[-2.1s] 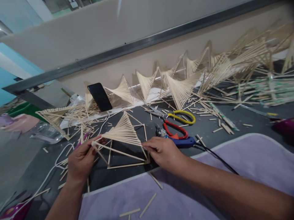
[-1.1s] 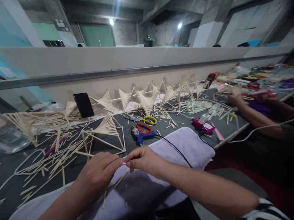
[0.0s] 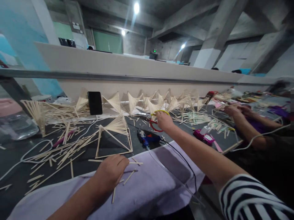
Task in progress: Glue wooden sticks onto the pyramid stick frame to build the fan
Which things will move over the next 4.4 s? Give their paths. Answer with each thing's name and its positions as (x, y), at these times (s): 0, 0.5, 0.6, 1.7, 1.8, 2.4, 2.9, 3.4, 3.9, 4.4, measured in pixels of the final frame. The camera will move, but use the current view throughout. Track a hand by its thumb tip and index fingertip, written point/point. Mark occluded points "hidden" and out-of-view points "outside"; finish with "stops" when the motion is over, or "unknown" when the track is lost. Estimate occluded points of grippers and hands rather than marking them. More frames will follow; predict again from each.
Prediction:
red and yellow handled scissors: (153, 117) (173, 169) (181, 190) (159, 207) (157, 211) (150, 212) (154, 217) (154, 218) (156, 219) (154, 216)
thin wooden stick: (130, 163) (128, 149) (129, 149) (139, 191) (136, 195) (129, 199) (131, 198) (133, 198) (133, 199) (135, 192)
left hand: (125, 166)/(130, 164) (127, 151)/(126, 156) (128, 153)/(127, 157) (141, 198)/(134, 209) (137, 204)/(133, 216) (133, 204)/outside (134, 203)/(134, 216) (131, 209)/outside (136, 203)/outside (136, 203)/(137, 204)

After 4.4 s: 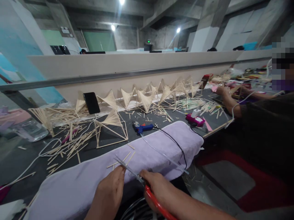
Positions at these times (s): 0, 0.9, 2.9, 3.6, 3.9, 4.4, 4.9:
red and yellow handled scissors: (142, 182) (141, 181) (152, 118) stops
thin wooden stick: (125, 167) (123, 168) (120, 161) (97, 158) (106, 126) (108, 120) (110, 125)
left hand: (125, 173)/(127, 175) (125, 171)/(124, 181) (117, 166)/(119, 171) (97, 142)/(101, 144) (90, 117)/(91, 116) (96, 116)/(96, 116) (96, 121)/(95, 121)
right hand: (147, 194)/(141, 189) (148, 194)/(141, 189) (130, 167)/(124, 166) (121, 185)/(113, 173) (115, 137)/(113, 141) (121, 125)/(124, 129) (125, 130)/(126, 134)

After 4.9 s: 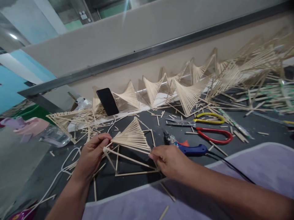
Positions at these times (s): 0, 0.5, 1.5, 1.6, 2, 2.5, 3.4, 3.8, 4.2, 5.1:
blue hot glue gun: (188, 149) (188, 149) (188, 149) (188, 149) (188, 149) (188, 149) (188, 149) (176, 149) (205, 135) (164, 181)
thin wooden stick: (130, 147) (130, 147) (131, 146) (131, 146) (131, 147) (131, 147) (101, 200) (89, 187) (81, 188) (111, 212)
left hand: (109, 141)/(109, 138) (109, 141)/(110, 139) (111, 142)/(112, 141) (111, 142)/(112, 141) (111, 143)/(111, 140) (110, 143)/(112, 142) (100, 205)/(103, 189) (81, 184)/(84, 174) (79, 188)/(83, 178) (111, 199)/(120, 200)
right hand: (154, 157)/(158, 165) (152, 156)/(157, 165) (151, 154)/(151, 157) (151, 154)/(152, 159) (151, 154)/(153, 159) (155, 156)/(156, 159) (191, 168)/(172, 154) (193, 161)/(177, 143) (194, 146)/(191, 137) (148, 206)/(154, 201)

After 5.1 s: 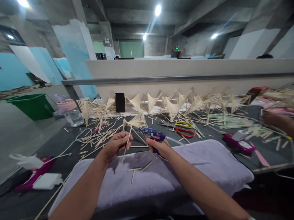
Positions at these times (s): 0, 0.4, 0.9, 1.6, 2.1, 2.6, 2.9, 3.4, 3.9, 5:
blue hot glue gun: (154, 134) (155, 134) (155, 135) (156, 134) (155, 135) (150, 142) (143, 154) (144, 153) (144, 153) (164, 133)
thin wooden stick: (127, 142) (128, 141) (129, 141) (127, 142) (127, 142) (121, 140) (116, 136) (116, 136) (117, 135) (110, 133)
left hand: (129, 136)/(132, 140) (130, 137)/(133, 141) (130, 137)/(132, 142) (130, 137)/(132, 141) (130, 137)/(132, 141) (122, 131)/(124, 134) (116, 128)/(118, 129) (116, 129)/(118, 130) (116, 129)/(118, 130) (108, 123)/(109, 122)
right hand: (147, 140)/(148, 146) (147, 139)/(148, 144) (146, 140)/(149, 144) (146, 141)/(149, 143) (146, 141)/(149, 144) (143, 150)/(146, 149) (138, 163)/(144, 160) (138, 162)/(144, 160) (138, 161)/(143, 160) (161, 126)/(159, 130)

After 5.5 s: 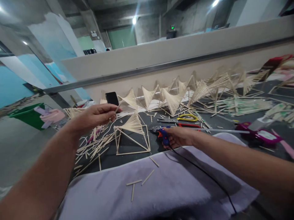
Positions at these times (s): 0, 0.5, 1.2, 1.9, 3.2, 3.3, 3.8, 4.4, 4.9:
blue hot glue gun: (163, 134) (165, 141) stops
thin wooden stick: (117, 108) (143, 123) (138, 122) (131, 129) (135, 131) (135, 132) (135, 131) (131, 130) (132, 130)
left hand: (115, 116)/(120, 112) (129, 129)/(131, 131) (129, 125)/(134, 124) (122, 124)/(122, 126) (123, 126)/(122, 128) (122, 126)/(122, 128) (123, 126)/(122, 127) (118, 120)/(117, 123) (120, 124)/(118, 126)
right hand: (162, 128)/(163, 139) (150, 126)/(148, 127) (141, 132)/(143, 133) (142, 136)/(142, 136) (149, 136)/(146, 135) (148, 137)/(146, 136) (146, 136)/(145, 137) stops

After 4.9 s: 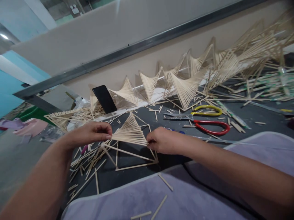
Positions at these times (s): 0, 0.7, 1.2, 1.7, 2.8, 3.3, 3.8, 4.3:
left hand: (111, 137)/(110, 138) (132, 170)/(132, 155) (145, 144)/(143, 146) (145, 145)/(143, 143) stops
right hand: (152, 146)/(150, 149) (151, 147)/(150, 149) (152, 149)/(150, 151) (152, 148)/(150, 153) (148, 149)/(150, 152) (147, 147)/(150, 151) (146, 147)/(151, 151) (147, 151)/(148, 150)

